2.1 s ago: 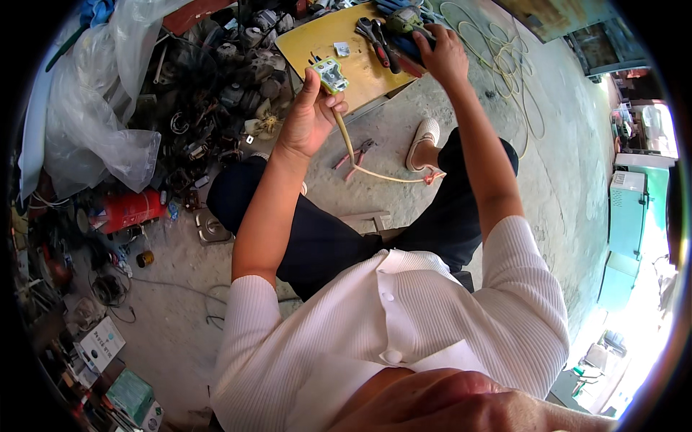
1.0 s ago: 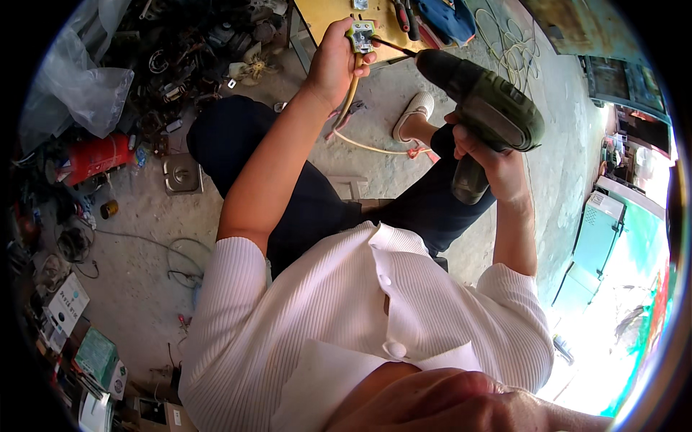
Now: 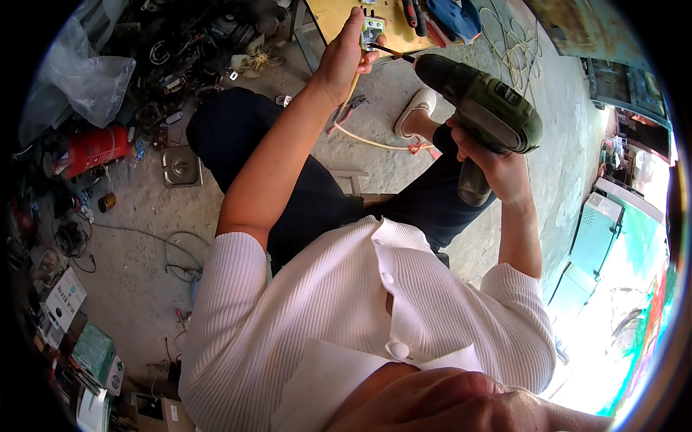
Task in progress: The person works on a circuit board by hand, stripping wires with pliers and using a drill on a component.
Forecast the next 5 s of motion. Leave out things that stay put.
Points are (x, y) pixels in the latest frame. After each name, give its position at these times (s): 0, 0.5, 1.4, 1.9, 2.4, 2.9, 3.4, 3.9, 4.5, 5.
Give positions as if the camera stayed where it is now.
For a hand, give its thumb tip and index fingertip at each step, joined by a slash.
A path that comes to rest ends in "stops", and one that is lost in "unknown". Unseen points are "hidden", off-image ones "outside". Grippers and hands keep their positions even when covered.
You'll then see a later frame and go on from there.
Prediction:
green electrical plug: (372, 33) (380, 37) (379, 38) (378, 36) (375, 32) (370, 29) (349, 22) (343, 10) (353, 9) (353, 9)
green and black cordless drill: (489, 110) (494, 114) (494, 112) (495, 104) (493, 97) (495, 94) (490, 82) (457, 64) stops
left hand: (357, 11)/(389, 23) (367, 15)/(394, 29) (365, 17)/(390, 33) (363, 16)/(388, 31) (360, 10)/(386, 25) (351, 9)/(381, 22) (326, 4)/(356, 14) outside/(347, 3) outside outside/(359, 1)
right hand: (456, 133)/(455, 120) (461, 137)/(463, 121) (461, 134)/(465, 122) (466, 130)/(466, 118) (464, 123)/(463, 111) (462, 118)/(464, 105) (456, 102)/(458, 94) (423, 78)/(427, 76) (413, 78)/(417, 76) (416, 80)/(421, 78)

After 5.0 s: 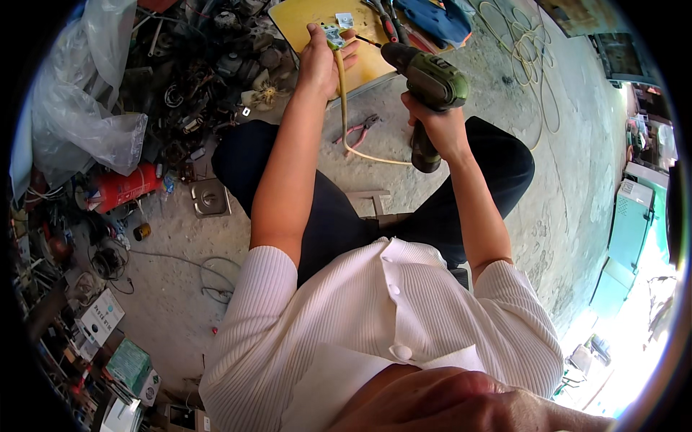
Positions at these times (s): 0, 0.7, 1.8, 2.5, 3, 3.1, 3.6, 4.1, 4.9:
green electrical plug: (334, 37) (332, 36) (318, 51) (335, 56) (336, 54) (337, 53) (331, 47) (309, 46) (308, 56)
green and black cordless drill: (434, 82) (439, 85) (426, 12) stops
yellow two-wire power cable: (345, 140) (345, 142) (333, 143) (328, 145) (330, 145) (331, 146) (332, 146) (354, 148) (362, 159)
left hand: (310, 25)/(339, 26) (308, 24)/(339, 24) (289, 43)/(328, 35) (310, 46)/(344, 41) (308, 44)/(344, 40) (310, 45)/(345, 40) (300, 41)/(336, 33) (273, 42)/(313, 31) (281, 43)/(319, 39)
right hand: (405, 99)/(410, 96) (409, 101)/(414, 97) (410, 20)/(413, 5) (350, 63)/(349, 55) (352, 58)/(355, 48) (351, 56)/(357, 47) (376, 39)/(369, 37) (365, 77)/(343, 87) (341, 101)/(323, 100)

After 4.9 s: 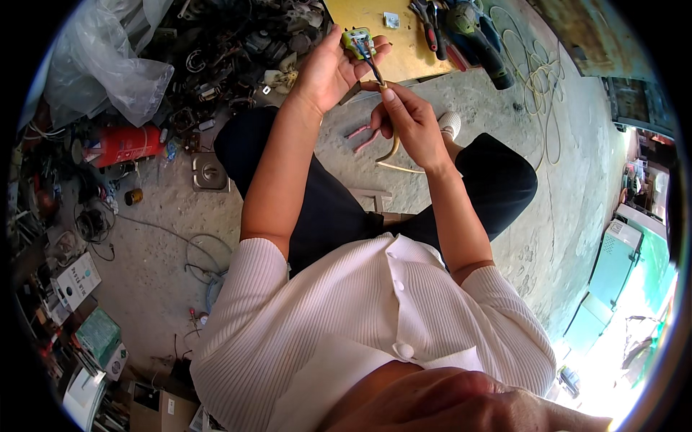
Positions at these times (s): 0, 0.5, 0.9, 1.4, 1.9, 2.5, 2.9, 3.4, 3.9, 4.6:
green electrical plug: (358, 43) (360, 45) (363, 48) (366, 49) (368, 49) (369, 47) (373, 49) (380, 47) (384, 56) (390, 64)
yellow two-wire power cable: (394, 148) (403, 153) (402, 160) (408, 165) (413, 168) (415, 171) (413, 173) (409, 149) (403, 147) (407, 151)
left hand: (336, 24)/(371, 31) (345, 26)/(371, 31) (349, 31)/(376, 36) (350, 33)/(379, 40) (352, 33)/(379, 37) (376, 50)/(389, 42) (382, 58)/(391, 45) (382, 56)/(393, 42) (383, 61)/(398, 52) (374, 46)/(397, 50)
right hand: (387, 90)/(365, 86) (378, 99)/(368, 98) (378, 102)/(378, 106) (387, 98)/(386, 94) (395, 88)/(392, 78) (400, 90)/(393, 78) (401, 98)/(394, 84) (393, 84)/(385, 93) (390, 75)/(383, 86) (392, 78)/(388, 92)

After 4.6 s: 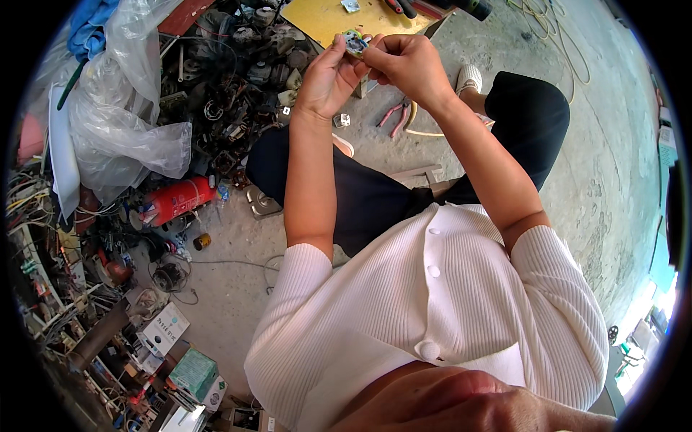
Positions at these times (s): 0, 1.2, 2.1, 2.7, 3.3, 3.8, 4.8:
yellow two-wire power cable: (413, 114) (420, 110) (420, 104) (375, 120) (386, 129) (379, 134) (378, 134)
left hand: (338, 36)/(361, 30) (342, 38)/(347, 40) (345, 34)/(328, 35) (380, 50)/(390, 50) (395, 66)/(390, 58) (407, 72)/(415, 76) (407, 74)/(410, 73)
right hand: (366, 55)/(371, 69) (402, 43)/(397, 56) (412, 49)/(404, 58) (398, 63)/(397, 59) (421, 59)/(415, 49) (423, 64)/(419, 56) (424, 71)/(418, 59)

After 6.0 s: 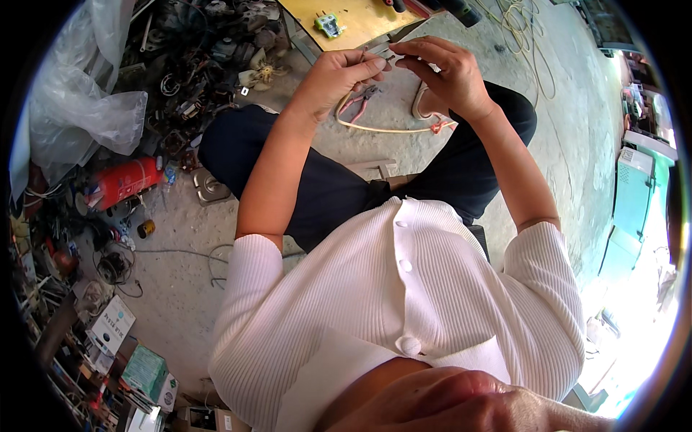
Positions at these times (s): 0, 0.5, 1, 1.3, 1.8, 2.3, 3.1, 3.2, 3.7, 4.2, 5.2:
green electrical plug: (329, 25) (329, 25) (329, 25) (329, 25) (329, 25) (329, 25) (329, 25) (329, 25) (334, 22) (373, 53) (396, 77)
yellow two-wire power cable: (342, 121) (343, 122) (341, 122) (366, 121) (351, 122) (347, 122) (370, 116) (380, 117) (401, 116) (433, 147) (446, 170)
left hand: (384, 64)/(387, 68) (384, 67)/(389, 77) (388, 73)/(391, 75) (391, 71)/(388, 65) (385, 65)/(385, 68) (388, 68)/(389, 76) (322, 24)/(320, 6) (321, 27)/(334, 2) (330, 39)/(329, 13) (355, 49)/(363, 35) (384, 71)/(384, 54)
right hand: (405, 64)/(398, 51) (413, 68)/(398, 57) (410, 73)/(401, 64) (413, 67)/(405, 60) (404, 65)/(394, 50) (403, 65)/(395, 56) (378, 64)/(359, 62) (385, 61)/(369, 55) (403, 62)/(395, 60) (419, 90)/(403, 89) (435, 100)/(418, 110)

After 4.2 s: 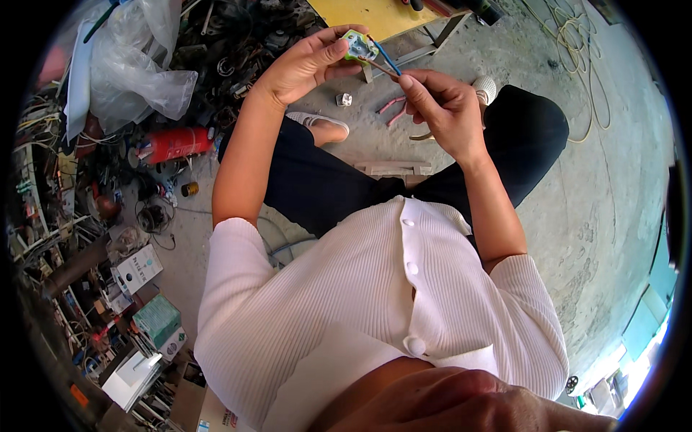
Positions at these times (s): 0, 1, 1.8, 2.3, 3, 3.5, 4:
green electrical plug: (360, 46) (382, 68) (379, 70) (383, 71) (379, 76) (374, 81) (371, 82)
yellow two-wire power cable: (422, 137) (436, 163) (427, 160) (422, 155) (417, 152) (412, 154) (410, 154)
left hand: (346, 44)/(365, 32) (372, 62)/(385, 49) (364, 56)/(383, 53) (361, 41)/(387, 59) (355, 50)/(382, 68) (350, 54)/(379, 69) (345, 55)/(377, 66)
right hand: (404, 79)/(396, 80) (419, 88)/(410, 100) (411, 91)/(409, 91) (408, 84)/(412, 77) (400, 85)/(403, 77) (396, 87)/(400, 85) (394, 87)/(399, 83)

